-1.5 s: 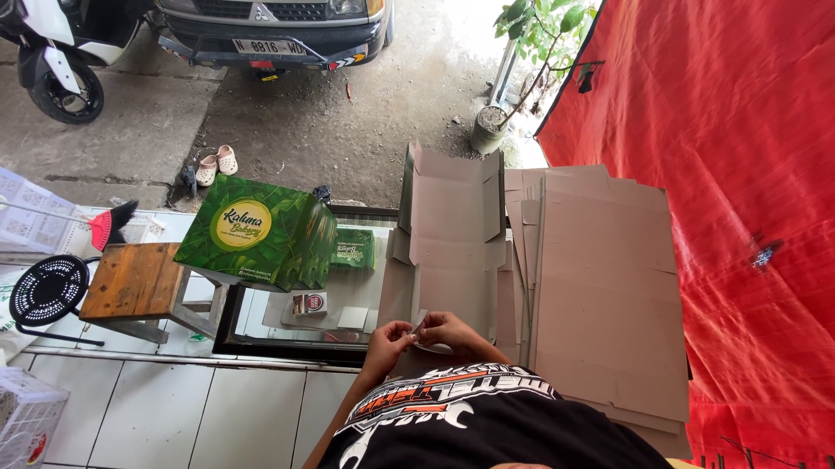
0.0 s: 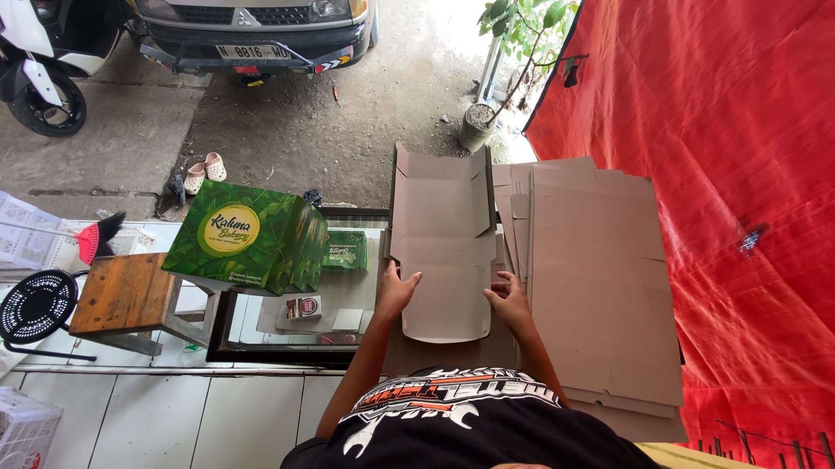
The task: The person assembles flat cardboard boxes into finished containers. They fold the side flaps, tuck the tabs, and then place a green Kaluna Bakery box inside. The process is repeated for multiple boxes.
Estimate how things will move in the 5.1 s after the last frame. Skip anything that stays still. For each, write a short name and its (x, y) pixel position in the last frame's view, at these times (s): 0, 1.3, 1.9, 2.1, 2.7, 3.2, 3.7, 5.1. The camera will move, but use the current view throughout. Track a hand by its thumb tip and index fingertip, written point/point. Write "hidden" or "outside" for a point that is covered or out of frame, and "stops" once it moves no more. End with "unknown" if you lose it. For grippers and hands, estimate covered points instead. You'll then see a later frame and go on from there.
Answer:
green Kaluna Bakery cardboard box: (445, 248) (444, 261) (451, 280) (451, 287) (438, 263) stops
left hand: (419, 273)/(395, 261) (422, 264)/(415, 248) (404, 294)/(410, 286) (404, 304)/(405, 289) (395, 269)/(391, 253) (392, 278)/(382, 288) (467, 269)/(464, 269) (476, 272)/(474, 268)
right hand: (484, 290)/(497, 272) (469, 282)/(476, 254) (497, 295)/(487, 291) (494, 305)/(488, 299) (478, 274)/(477, 270) (476, 270)/(475, 268) (481, 265)/(481, 266) (484, 274)/(488, 268)

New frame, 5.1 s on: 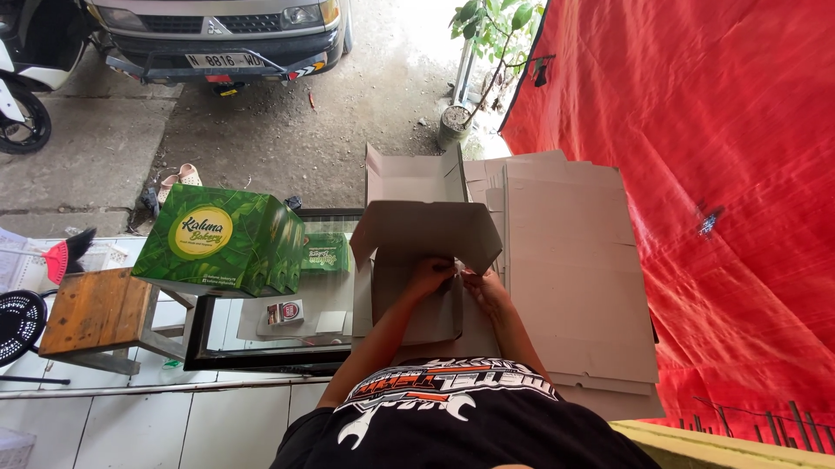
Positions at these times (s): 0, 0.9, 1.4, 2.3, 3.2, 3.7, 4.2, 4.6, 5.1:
green Kaluna Bakery cardboard box: (421, 264) (419, 267) (420, 256) (419, 260) (426, 261) (429, 280) (432, 285) (433, 282) (431, 291)
left hand: (455, 269)/(453, 265) (451, 262)/(451, 261) (451, 254)/(449, 249) (379, 254)/(369, 245) (390, 287)/(379, 262) (388, 283)/(379, 268) (380, 281)/(382, 278) (386, 278)/(385, 270) (380, 290)/(381, 284)
right hand: (463, 270)/(467, 265) (459, 266)/(467, 248) (457, 270)/(466, 260) (451, 265)/(456, 270) (414, 288)/(422, 282) (398, 288)/(406, 283) (485, 343)/(487, 335) (500, 360)/(500, 351) (501, 352)/(500, 344)

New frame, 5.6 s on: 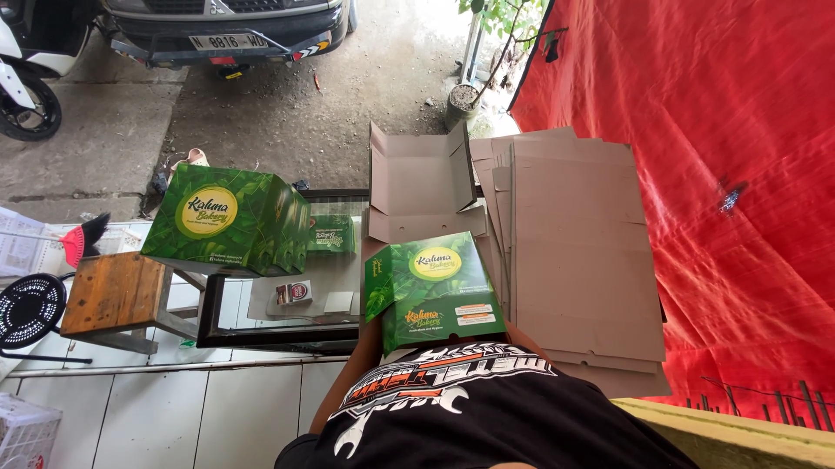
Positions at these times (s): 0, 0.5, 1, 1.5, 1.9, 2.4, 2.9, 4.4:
green Kaluna Bakery cardboard box: (437, 287) (438, 286) (438, 281) (433, 260) (424, 254) (416, 261) (411, 268) (407, 271)
left hand: (379, 299)/(387, 297) (386, 292)/(389, 292) (383, 268)/(384, 264) (386, 245)/(380, 241) (433, 251)/(431, 230) (446, 266)/(441, 258) (451, 285)/(448, 270) (447, 280)/(444, 269)
right hand: (546, 346)/(541, 338) (560, 303)/(553, 299) (455, 252)/(455, 252) (501, 245)/(507, 249) (485, 241)/(486, 217) (475, 251)/(494, 222) (464, 272)/(470, 270) (462, 269)/(461, 264)

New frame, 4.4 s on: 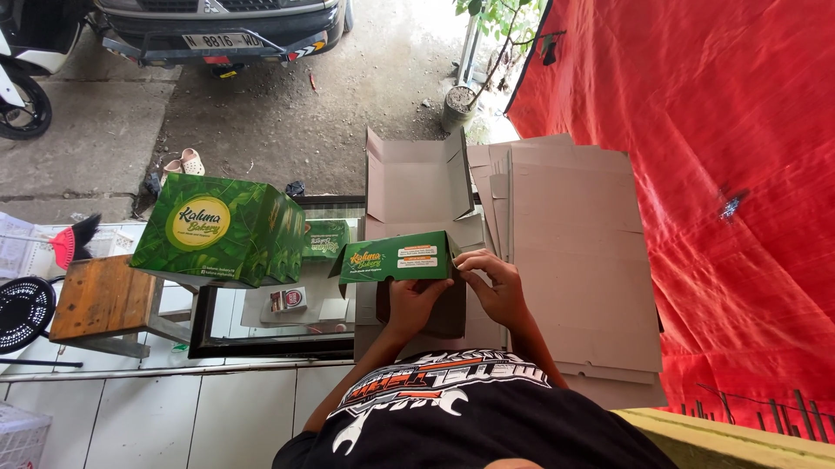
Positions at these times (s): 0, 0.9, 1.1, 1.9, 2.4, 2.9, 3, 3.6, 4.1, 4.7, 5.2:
green Kaluna Bakery cardboard box: (407, 275) (407, 272) (407, 272) (423, 269) (431, 279) (440, 272) (441, 267) (462, 284) (465, 277) (462, 290) (456, 277)
left hand: (447, 284)/(444, 272) (451, 286)/(446, 271) (451, 284)/(445, 271) (379, 272)/(375, 264) (408, 323)/(388, 261) (429, 301)/(406, 264) (436, 296)/(412, 272) (406, 271)/(417, 269) (419, 276)/(421, 273) (425, 288)/(402, 273) (406, 267)/(397, 263)
right hand: (462, 274)/(462, 268) (458, 282)/(458, 277) (455, 281)/(455, 276) (473, 252)/(484, 240) (476, 244)/(471, 241) (460, 298)/(456, 266) (464, 277)/(466, 258) (432, 297)/(434, 281) (433, 288)/(442, 265) (437, 296)/(441, 279) (422, 287)/(426, 269)

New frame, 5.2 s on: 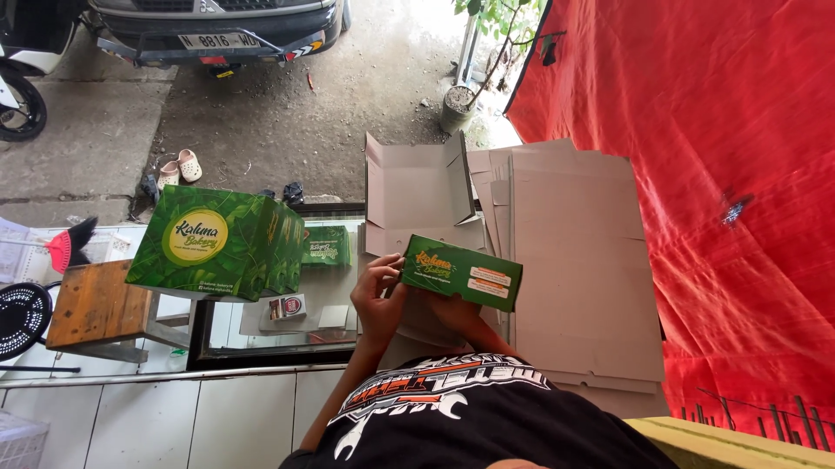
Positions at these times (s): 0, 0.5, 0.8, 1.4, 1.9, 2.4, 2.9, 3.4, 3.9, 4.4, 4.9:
green Kaluna Bakery cardboard box: (457, 285) (461, 283) (462, 283) (435, 274) (430, 261) (437, 302) (432, 267) (430, 267) (430, 268) (430, 279) (286, 277)
left hand: (406, 276)/(397, 272) (421, 290)/(412, 284) (431, 296)/(420, 289) (379, 287)/(379, 274) (381, 262)/(378, 237) (375, 301)/(379, 270) (370, 266)/(370, 254) (395, 281)/(388, 263) (395, 286)/(388, 265) (401, 318)/(382, 277) (227, 353)/(179, 329)
right hand: (422, 294)/(426, 276) (436, 286)/(437, 272) (425, 287)/(425, 273) (473, 293)/(474, 290) (471, 273)/(470, 251) (500, 272)/(475, 279) (471, 266)/(476, 257) (463, 272)/(474, 259) (463, 277)/(473, 261) (472, 292)/(474, 270) (359, 303)/(363, 230)

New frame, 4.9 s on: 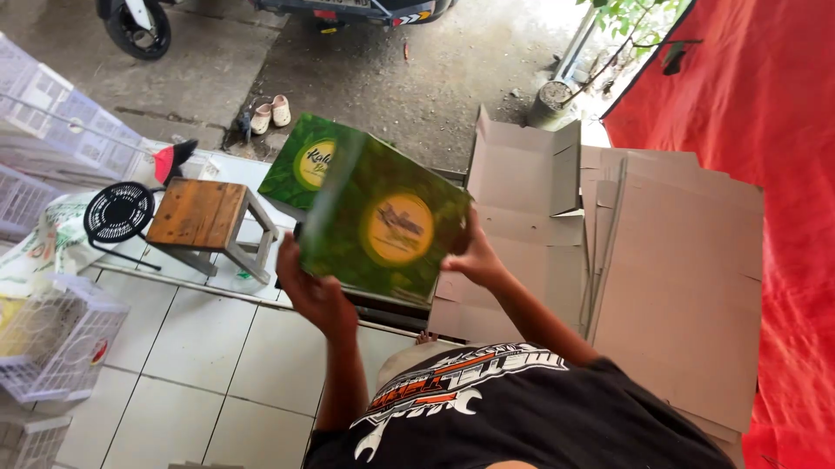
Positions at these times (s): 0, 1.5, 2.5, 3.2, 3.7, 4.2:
green Kaluna Bakery cardboard box: (388, 221) (284, 140) stops
unfolded cardboard box blank: (519, 234) (519, 234) (530, 222) (542, 234) (533, 237) (535, 221)
left hand: (332, 278)/(290, 247) (412, 251)/(384, 231) (439, 282)/(431, 249) (446, 278)/(461, 260) (434, 290)/(429, 262) (430, 315)/(429, 278)
right hand: (444, 264)/(457, 195) (547, 266)/(555, 260) (494, 268)/(523, 239) (521, 278)/(525, 264) (544, 267)/(551, 248) (545, 298)/(533, 274)

